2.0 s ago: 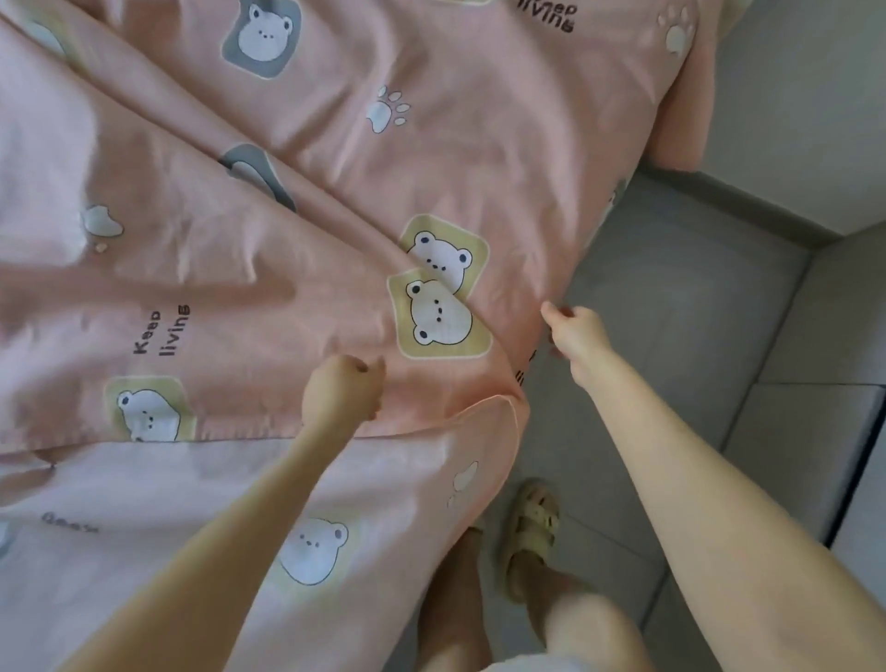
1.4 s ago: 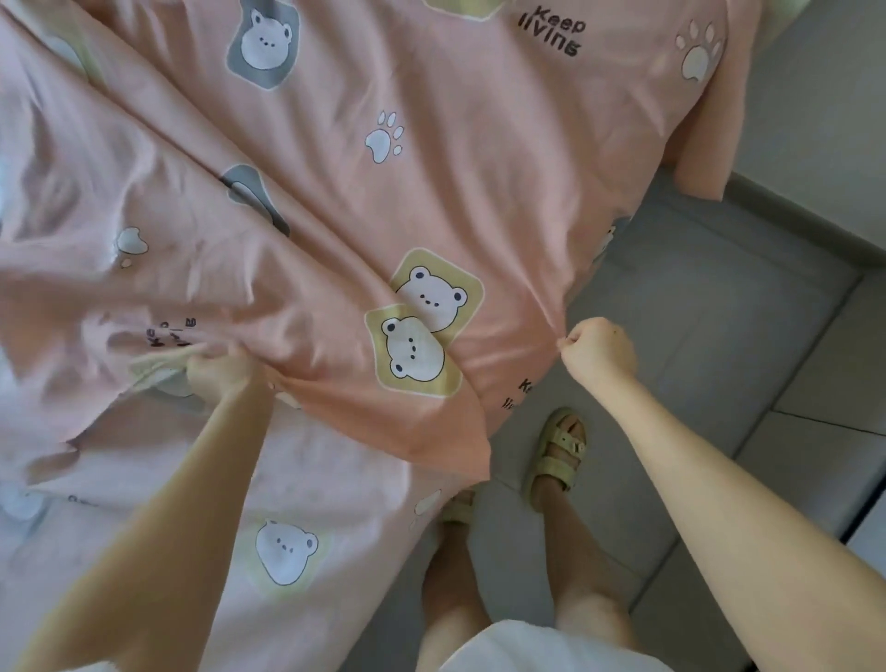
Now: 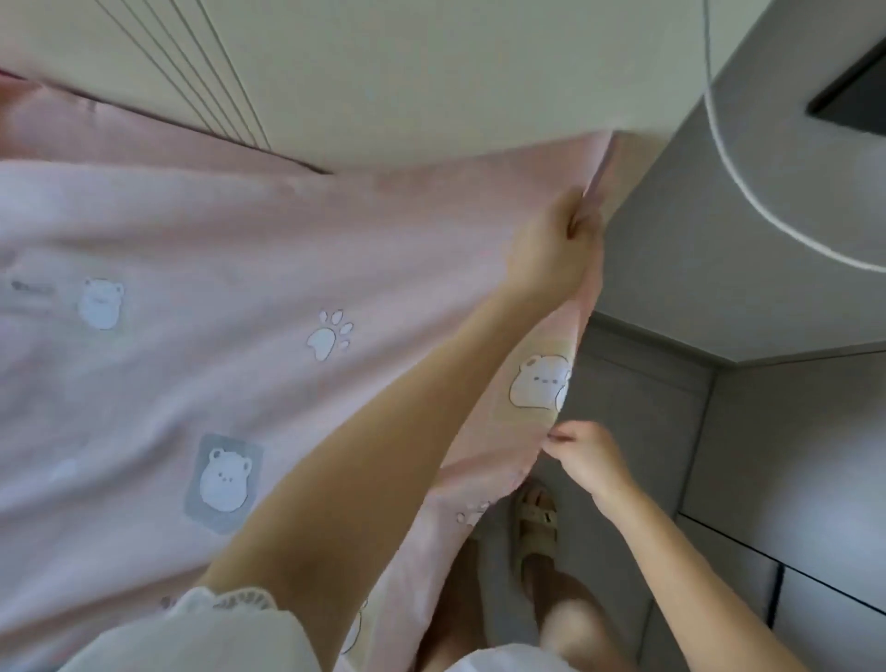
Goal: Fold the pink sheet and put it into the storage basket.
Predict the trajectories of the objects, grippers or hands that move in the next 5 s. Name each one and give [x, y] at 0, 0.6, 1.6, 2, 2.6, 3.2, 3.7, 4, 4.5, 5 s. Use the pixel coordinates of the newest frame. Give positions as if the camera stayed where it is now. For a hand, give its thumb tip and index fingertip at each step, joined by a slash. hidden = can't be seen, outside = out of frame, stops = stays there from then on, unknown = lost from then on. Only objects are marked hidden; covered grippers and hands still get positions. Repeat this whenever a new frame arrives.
pink bear-print sheet: [249, 360] [321, 337] hidden hidden hidden hidden hidden hidden outside outside
left hand: [576, 217]/[585, 231] [537, 240]/[523, 225] unknown
right hand: [542, 438]/[535, 447] [644, 325]/[635, 331] unknown

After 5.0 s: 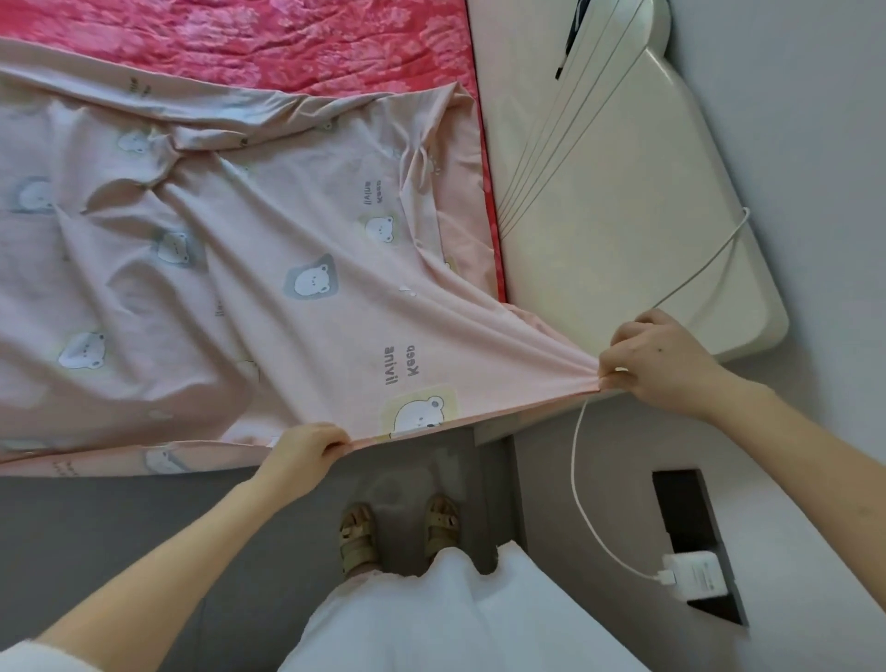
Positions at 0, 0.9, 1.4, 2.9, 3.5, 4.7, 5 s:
pink bear-print sheet: [249, 270] [249, 327] [264, 322] [258, 348] [225, 321] [113, 314] [24, 357]
left hand: [345, 442]/[347, 445] [319, 489]/[324, 484] [286, 482]/[283, 478] [251, 579]/[243, 566] [255, 530]/[253, 525] [60, 448]/[70, 441] outside
right hand: [623, 397]/[625, 390] [605, 387]/[626, 390] [626, 422]/[620, 409] [564, 485]/[568, 485] [293, 403]/[293, 407] [171, 364]/[151, 335] [174, 361]/[158, 333]

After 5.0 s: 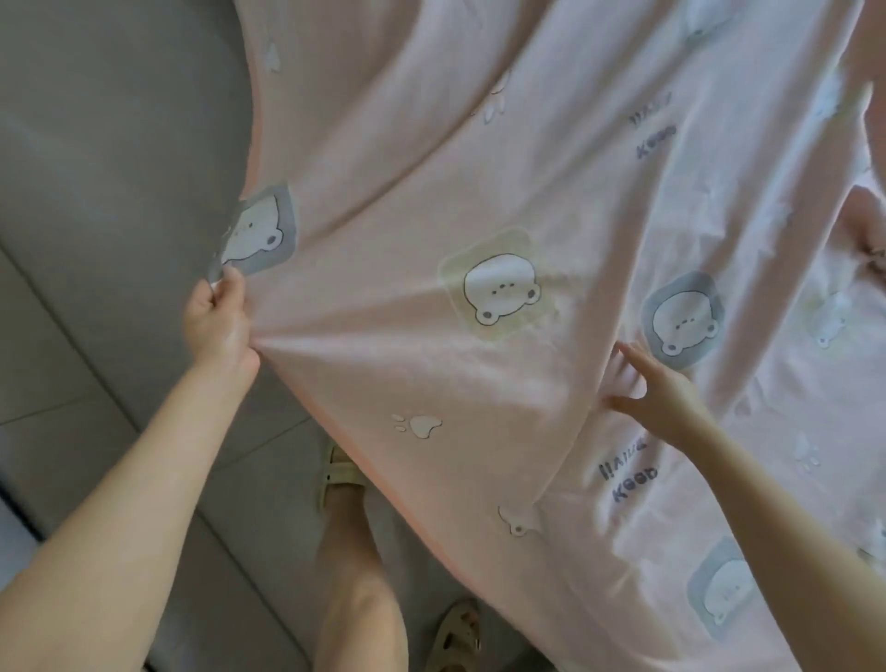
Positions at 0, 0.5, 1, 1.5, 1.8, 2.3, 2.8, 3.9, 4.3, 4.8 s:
pink bear-print sheet: [581, 277] [600, 250] [579, 161] [579, 161] [579, 161] outside outside [542, 202] stops
left hand: [233, 268]/[235, 287] [249, 280]/[261, 289] [266, 113]/[256, 143] [244, 11]/[252, 37] outside/[277, 31] outside/[278, 4] outside outside outside outside
right hand: [601, 402]/[616, 340] [603, 397]/[616, 356] [500, 251]/[526, 183] [523, 245]/[529, 180] [462, 62]/[481, 60] outside outside outside outside outside

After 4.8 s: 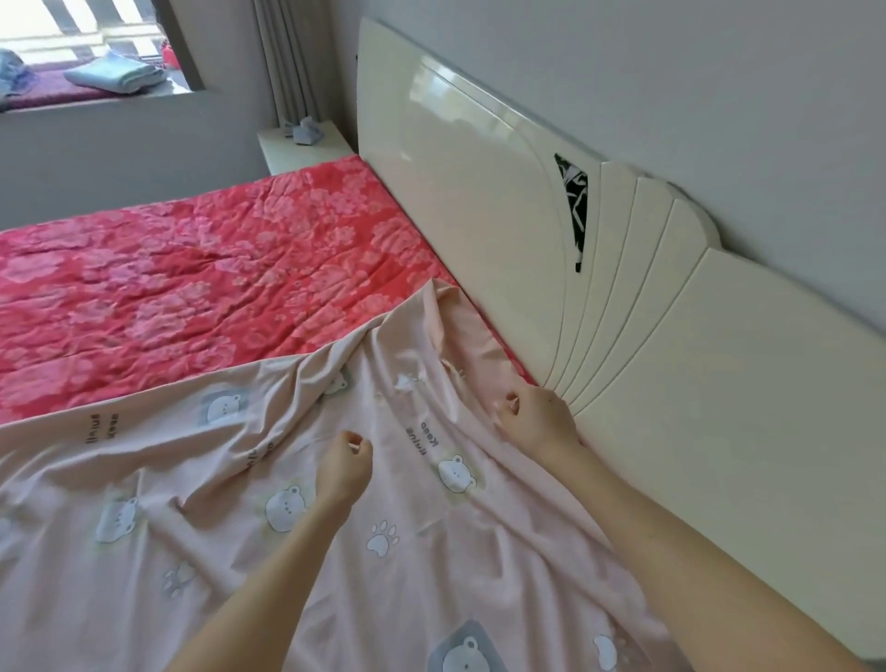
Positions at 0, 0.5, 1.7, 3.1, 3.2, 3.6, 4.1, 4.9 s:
pink bear-print sheet: [277, 520] [277, 520] [371, 383] [420, 316] [424, 307] [433, 279] [385, 335] [420, 339]
left hand: [364, 441]/[364, 445] [382, 380]/[372, 375] [305, 356]/[305, 359] [424, 246]/[420, 253] [417, 225]/[415, 234] [424, 158]/[428, 170] [394, 220]/[390, 220] [440, 207]/[449, 204]
right hand: [500, 395]/[512, 409] [447, 337]/[455, 336] [439, 280]/[438, 287] [487, 193]/[486, 191] [502, 181]/[507, 184] [520, 107]/[521, 118] [497, 134]/[499, 145] [486, 285]/[495, 294]

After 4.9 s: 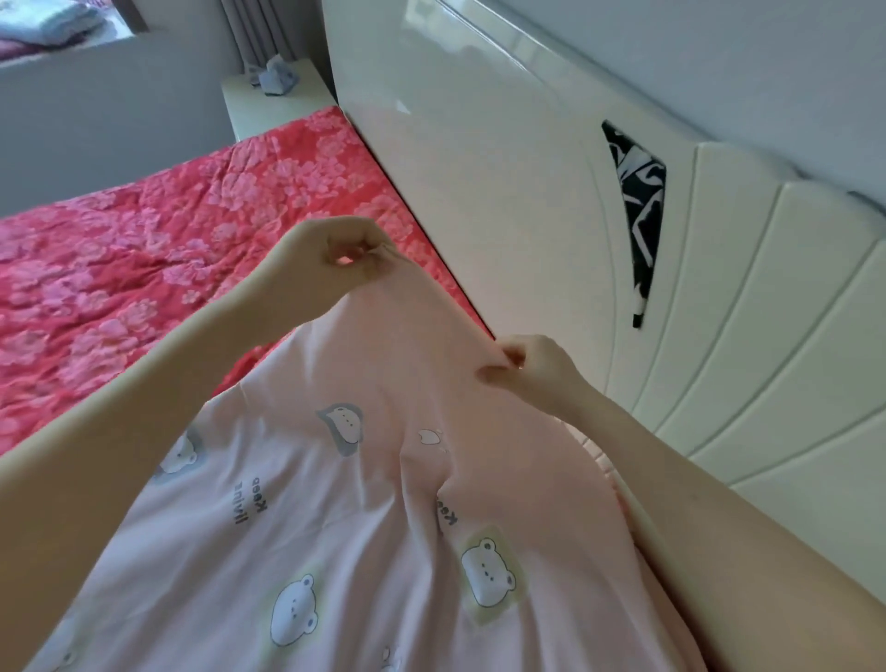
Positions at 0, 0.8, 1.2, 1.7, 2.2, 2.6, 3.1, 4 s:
pink bear-print sheet: [360, 513] outside outside outside outside outside outside outside
left hand: [386, 264]/[399, 264] [252, 571]/[252, 589] outside outside outside outside outside outside
right hand: [479, 375]/[497, 377] [345, 632]/[352, 666] outside outside outside outside outside outside

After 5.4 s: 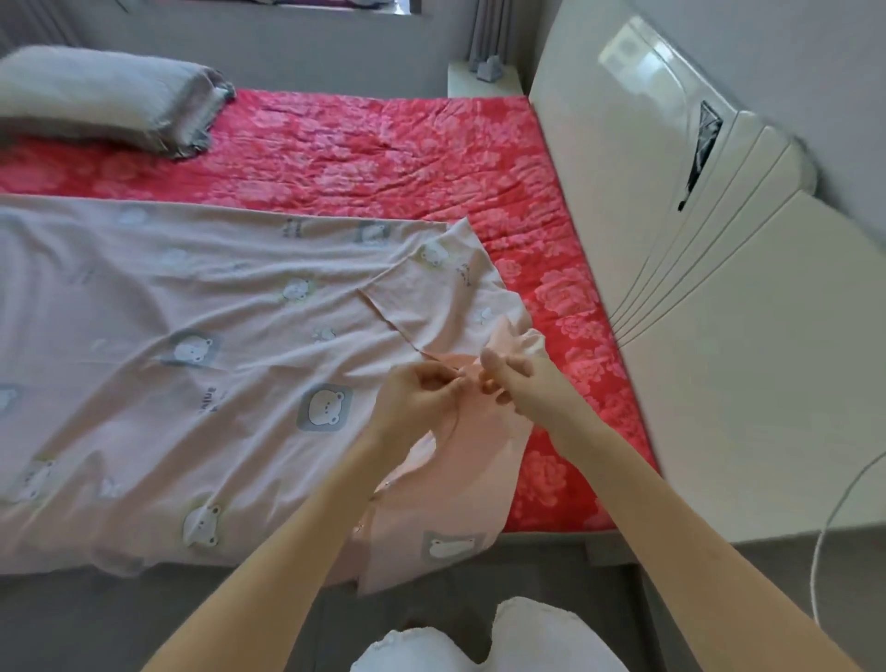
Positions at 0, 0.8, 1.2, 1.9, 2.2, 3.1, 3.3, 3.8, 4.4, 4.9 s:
pink bear-print sheet: [235, 381] [280, 379] [350, 363] [385, 388] [401, 377] [375, 401] [357, 420] [357, 474] [305, 438] [259, 400]
left hand: [467, 382]/[468, 385] [498, 324]/[478, 298] [480, 308]/[474, 286] [498, 433]/[509, 404] [518, 518]/[521, 499] outside outside outside outside outside
right hand: [481, 352]/[474, 378] [527, 313]/[523, 334] [493, 331]/[500, 352] [515, 394]/[510, 392] [563, 473]/[508, 449] [547, 476]/[558, 474] [561, 456]/[577, 467] [487, 512]/[493, 517] [461, 479]/[454, 484] [417, 319]/[406, 329]

